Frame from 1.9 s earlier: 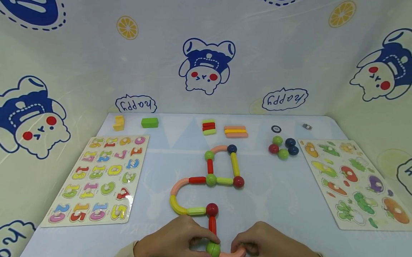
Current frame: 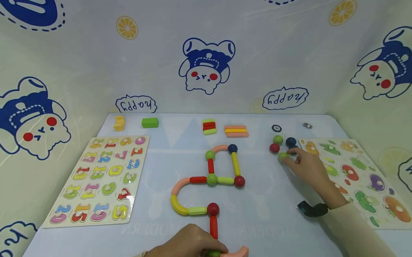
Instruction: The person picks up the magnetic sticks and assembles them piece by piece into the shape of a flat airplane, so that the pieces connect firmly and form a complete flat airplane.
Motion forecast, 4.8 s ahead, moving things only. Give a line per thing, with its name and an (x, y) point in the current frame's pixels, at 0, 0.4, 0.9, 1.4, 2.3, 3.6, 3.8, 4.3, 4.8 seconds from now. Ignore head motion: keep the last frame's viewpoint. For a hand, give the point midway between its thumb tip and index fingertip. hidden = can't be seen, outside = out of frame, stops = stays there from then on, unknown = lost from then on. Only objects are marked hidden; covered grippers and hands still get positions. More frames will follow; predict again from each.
green magnetic ball: (283, 157) (277, 170) (267, 183) (258, 230) (250, 240) (250, 244) stops
long pink magnetic stick: (238, 135) (238, 135) (238, 135) (238, 135) (238, 135) (238, 135) (238, 135) (237, 135) (243, 142)
right hand: (284, 157) (280, 170) (267, 185) (258, 231) (249, 241) (257, 224) (261, 186) (239, 136) (244, 144)

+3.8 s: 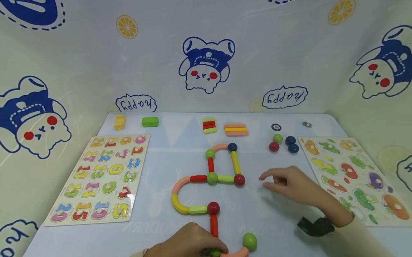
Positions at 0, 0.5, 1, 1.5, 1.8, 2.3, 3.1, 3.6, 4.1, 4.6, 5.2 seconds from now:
green magnetic ball: (250, 241) (250, 241) (250, 241) (250, 241) (250, 241) (250, 243) (250, 243) (250, 243) (251, 252) stops
long pink magnetic stick: (237, 133) (237, 134) (243, 141) (258, 170) (257, 184) (249, 207) (246, 213) (245, 215) (246, 217) (247, 224) (246, 227)
left hand: outside outside outside (231, 242) (245, 234) (250, 245) (250, 244) (249, 245) (246, 235) (232, 215) (247, 246)
right hand: (261, 184) (239, 135) (244, 143) (259, 173) (256, 183) (249, 207) (247, 212) (245, 207) (243, 203) (243, 207) (250, 190)

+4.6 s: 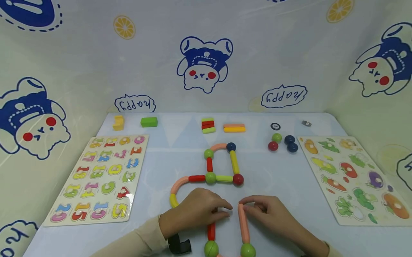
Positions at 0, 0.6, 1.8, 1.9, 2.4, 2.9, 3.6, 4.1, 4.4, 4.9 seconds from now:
red magnetic ball: (273, 146) (273, 146) (266, 167) (261, 174) (240, 199) (238, 201) stops
left hand: (230, 215) (245, 246) outside outside outside (239, 235) (217, 211) (214, 211) stops
right hand: (241, 207) (248, 190) (266, 166) (262, 174) (241, 199) (238, 200) (239, 203) (239, 181) (221, 142) (209, 131)

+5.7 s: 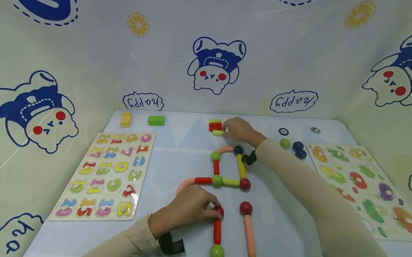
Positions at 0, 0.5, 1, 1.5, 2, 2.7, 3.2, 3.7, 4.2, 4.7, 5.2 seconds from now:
short light green magnetic stick: (220, 133) (230, 153) (237, 206) (235, 211) stops
long yellow-orange magnetic stick: (243, 133) (243, 133) (243, 133) (243, 133) (243, 133) (243, 133) (242, 132) (246, 137) (257, 156) (260, 158) (256, 155)
left hand: (220, 215) (221, 216) (222, 215) (222, 215) (222, 215) (222, 215) (223, 214) (222, 214) (223, 214) (228, 191) (243, 149)
right hand: (222, 135) (232, 156) (240, 211) (238, 213) (238, 215) (250, 159) (247, 133) (252, 139) (263, 159) (266, 162) (261, 158)

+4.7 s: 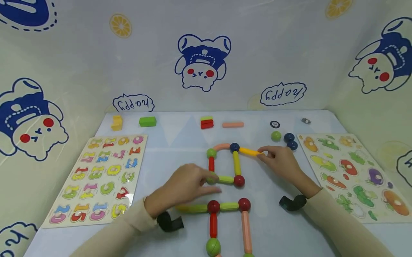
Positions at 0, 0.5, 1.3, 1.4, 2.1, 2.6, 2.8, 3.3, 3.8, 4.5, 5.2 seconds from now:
long yellow-orange magnetic stick: (250, 152) (247, 149) (259, 170) (261, 177) (257, 182) stops
long pink magnetic stick: (233, 124) (233, 124) (233, 124) (233, 124) (233, 124) (233, 124) (233, 124) (232, 125) (232, 125) (257, 156) (266, 199)
left hand: (219, 187) (234, 144) (235, 147) (237, 156) (239, 181) (243, 194) (246, 208) stops
right hand: (258, 156) (253, 152) (267, 175) (269, 181) (266, 187) (264, 183) (264, 170) (239, 127) (236, 127) (262, 158) (270, 200)

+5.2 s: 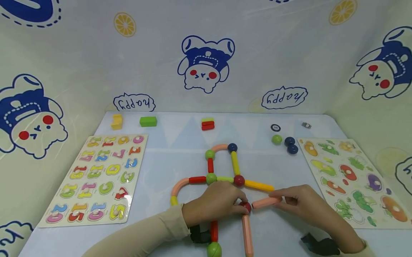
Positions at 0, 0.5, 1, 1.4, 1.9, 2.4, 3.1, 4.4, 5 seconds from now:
dark blue magnetic ball: (292, 149) (292, 149) (292, 149) (292, 149) (293, 149) (287, 186) (279, 190) stops
left hand: (247, 211) (248, 212) (248, 211) (247, 211) (248, 212) (248, 212) (248, 211) (250, 214) (232, 209)
right hand: (271, 203) (268, 203) (274, 198) (297, 162) (294, 152) (287, 186) (279, 190) stops

